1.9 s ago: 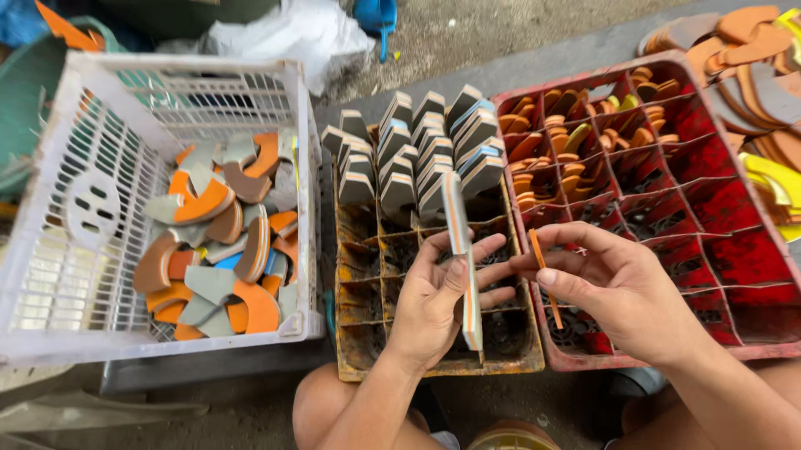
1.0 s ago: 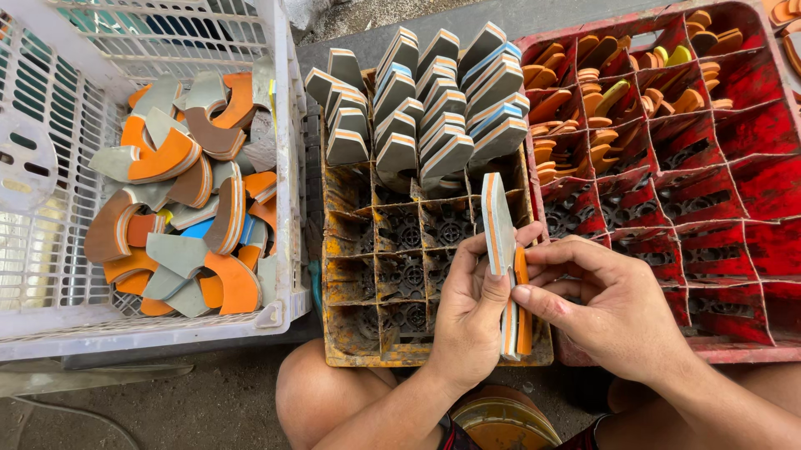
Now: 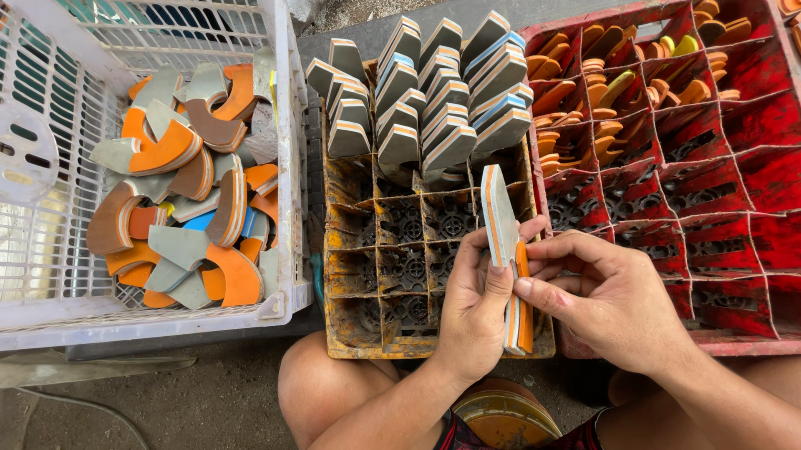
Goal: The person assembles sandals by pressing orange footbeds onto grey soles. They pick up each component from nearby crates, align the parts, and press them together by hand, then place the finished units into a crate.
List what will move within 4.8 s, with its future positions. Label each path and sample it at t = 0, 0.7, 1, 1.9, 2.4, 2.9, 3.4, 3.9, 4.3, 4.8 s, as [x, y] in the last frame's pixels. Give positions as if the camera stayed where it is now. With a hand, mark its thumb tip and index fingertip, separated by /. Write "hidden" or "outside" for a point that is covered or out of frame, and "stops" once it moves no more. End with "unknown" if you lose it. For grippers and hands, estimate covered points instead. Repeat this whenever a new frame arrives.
grey layered sole piece: [503, 256] [508, 253] [506, 252] [495, 249] [541, 259] [544, 281] [546, 274] [568, 234] [601, 236] [602, 242]
curved orange footbed piece: [524, 296] [524, 295] [521, 293] [512, 287] [566, 271] [576, 300] [577, 307] [579, 290] [581, 298] [585, 307]
left hand: [501, 258]/[515, 231] [504, 255]/[515, 227] [498, 252]/[511, 228] [491, 256]/[501, 217] [550, 296]/[566, 271] [571, 314]/[582, 284] [568, 315]/[591, 288] [563, 305]/[570, 289] [589, 365]/[568, 276] [592, 356]/[569, 285]
right hand: [530, 286]/[527, 256] [530, 288]/[525, 253] [527, 290]/[523, 259] [514, 351]/[516, 250] [577, 307]/[595, 223] [573, 298]/[586, 252] [581, 296]/[583, 250] [593, 269]/[594, 254] [626, 280]/[628, 259] [633, 277]/[624, 258]

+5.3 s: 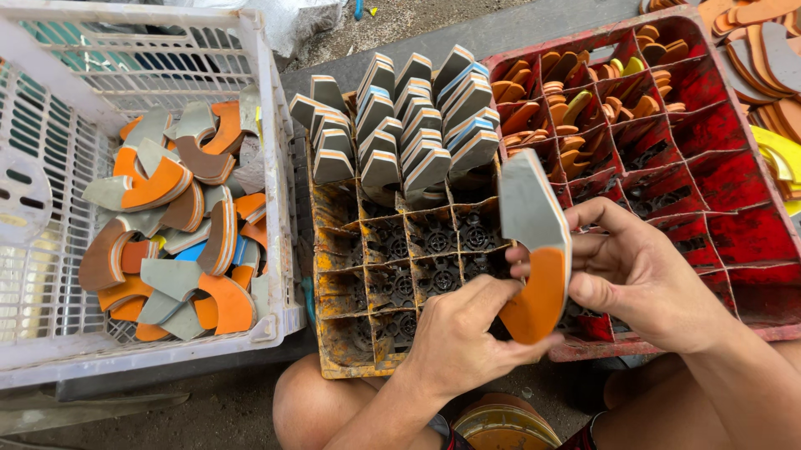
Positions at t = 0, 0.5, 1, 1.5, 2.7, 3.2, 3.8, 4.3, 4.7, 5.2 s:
grey layered sole piece: [541, 241] [561, 234] [498, 228] [471, 219] [518, 255] [519, 248] [534, 243] [548, 243] [541, 243] [558, 245]
curved orange footbed piece: [539, 296] [562, 284] [520, 267] [501, 253] [535, 282] [536, 294] [540, 298] [537, 300] [536, 297] [543, 296]
left hand: [558, 342]/[519, 288] [536, 325]/[536, 296] [509, 284]/[504, 271] [483, 266]/[480, 260] [531, 305]/[518, 275] [524, 309]/[524, 278] [534, 318]/[543, 308] [555, 344]/[528, 275] [554, 333]/[523, 283] [547, 326]/[520, 317]
right hand: [563, 275]/[554, 242] [581, 256]/[566, 216] [524, 332]/[515, 233] [511, 312]/[499, 271] [535, 277]/[538, 240] [545, 267]/[538, 252] [553, 261]/[547, 253] [575, 263]/[581, 249] [566, 263]/[563, 236] [567, 263]/[546, 244]

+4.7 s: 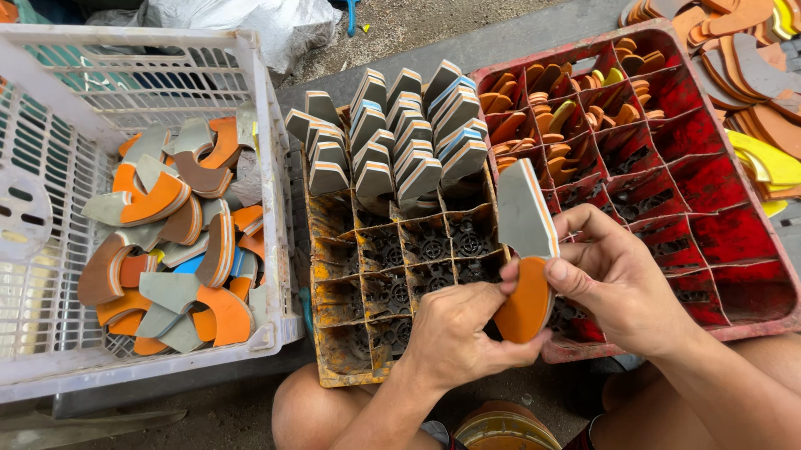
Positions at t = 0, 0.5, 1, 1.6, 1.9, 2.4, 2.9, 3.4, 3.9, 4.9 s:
grey layered sole piece: [529, 247] [545, 249] [554, 249] [543, 236] [512, 231] [448, 211] [461, 212] [465, 221] [468, 225] [499, 227]
curved orange footbed piece: [526, 300] [533, 299] [533, 297] [524, 281] [496, 276] hidden hidden hidden hidden [492, 272]
curved orange footbed piece: hidden hidden hidden hidden hidden hidden hidden [579, 153] [647, 126] [545, 264]
left hand: [545, 335]/[514, 287] [537, 328]/[512, 321] [539, 332]/[494, 330] [532, 310]/[485, 272] [518, 297]/[489, 253] [468, 281]/[465, 240] [463, 269]/[477, 235] [461, 269]/[475, 244] [467, 272]/[479, 256] [512, 309]/[506, 260]
right hand: [553, 267]/[550, 241] [555, 267]/[535, 249] [562, 269]/[538, 254] [544, 255]/[540, 240] [538, 253]/[530, 237] [571, 166]/[562, 152] [567, 168]/[571, 160] [604, 140]/[599, 131] [668, 98]/[662, 94] [536, 288]/[545, 236]

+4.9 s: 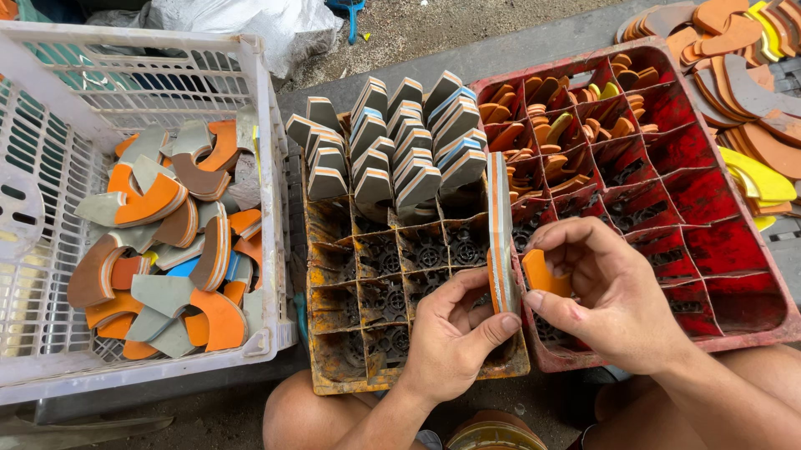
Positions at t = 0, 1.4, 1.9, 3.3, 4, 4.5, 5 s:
grey layered sole piece: [501, 238] [508, 245] [504, 249] [551, 259] [531, 267] stops
curved orange footbed piece: [493, 283] [505, 290] [502, 288] [554, 321] hidden hidden hidden
curved orange footbed piece: [546, 275] [524, 285] [520, 283] [528, 295] [517, 299] stops
left hand: [513, 319]/[507, 270] [532, 332]/[517, 274] [527, 328]/[516, 279] [518, 319]/[543, 313] [529, 325]/[540, 312] stops
right hand: [536, 298]/[546, 247] [533, 295]/[525, 254] [527, 295]/[525, 265] [536, 286]/[526, 263] [524, 285]/[559, 281] [521, 288]/[558, 283] [520, 289]/[557, 287]

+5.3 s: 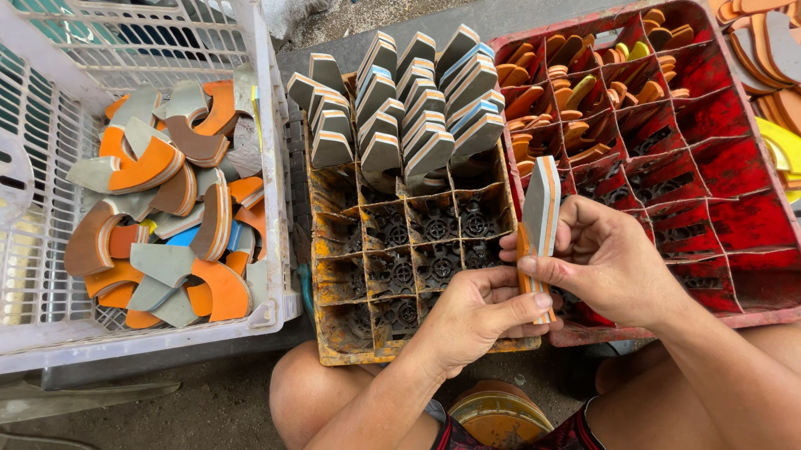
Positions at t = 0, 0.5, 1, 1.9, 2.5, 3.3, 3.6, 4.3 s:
grey layered sole piece: [539, 240] [554, 237] [581, 235] [553, 223] [520, 235] [510, 235] [512, 232] [556, 259]
curved orange footbed piece: hidden hidden hidden [558, 278] [533, 291] [526, 286] [525, 286] hidden
curved orange footbed piece: [524, 271] [528, 271] [539, 280] [528, 274] [508, 274] [502, 277] [500, 272] [519, 287]
left hand: [540, 297]/[550, 289] [542, 301]/[550, 288] [535, 298]/[548, 270] [522, 283]/[546, 263] [520, 281]/[546, 272] [520, 281]/[546, 274] [520, 279]/[535, 257] [540, 301]/[520, 250]
right hand: [531, 261]/[568, 248] [530, 257]/[525, 233] [543, 262]/[529, 230] [563, 336]/[502, 212] [514, 345]/[493, 222] [522, 360]/[488, 216] [510, 343]/[486, 215] [521, 288]/[505, 252]

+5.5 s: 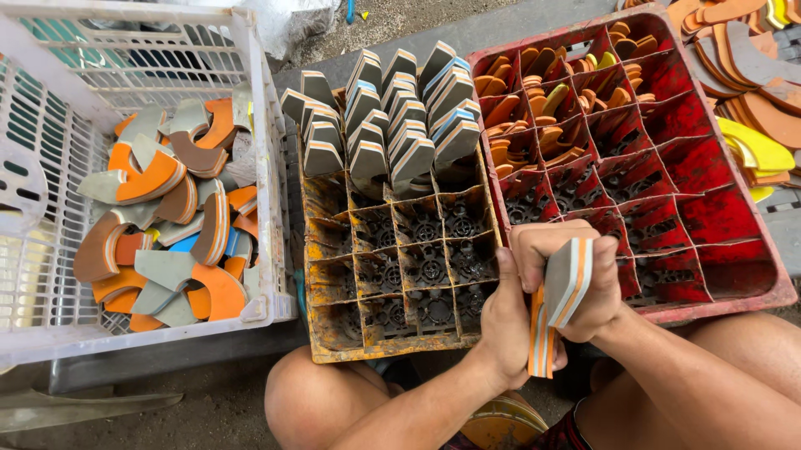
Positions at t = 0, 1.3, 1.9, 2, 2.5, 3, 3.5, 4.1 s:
grey layered sole piece: [559, 297] [538, 231] [535, 233] [524, 228] [500, 224] [448, 205] [85, 226] [124, 250]
curved orange footbed piece: [552, 340] [517, 283] [520, 284] [512, 279] [496, 271] [451, 254] [150, 270] [162, 260]
curved orange footbed piece: [536, 330] [539, 286] [544, 287] [536, 281] [521, 269] hidden hidden hidden
left hand: [495, 255]/[561, 298] [541, 344]/[550, 301] [549, 335]/[539, 293] [544, 328]/[532, 277] [535, 313]/[516, 275] [485, 286]/[440, 265] [208, 264]/[154, 241] [323, 211]/[298, 204]
right hand: [605, 245]/[542, 284] [559, 253]/[515, 183] [551, 260]/[501, 196] [547, 252]/[501, 192] [521, 272]/[482, 249] [536, 220]/[524, 194] [575, 190]/[584, 161] [579, 158]/[582, 149]

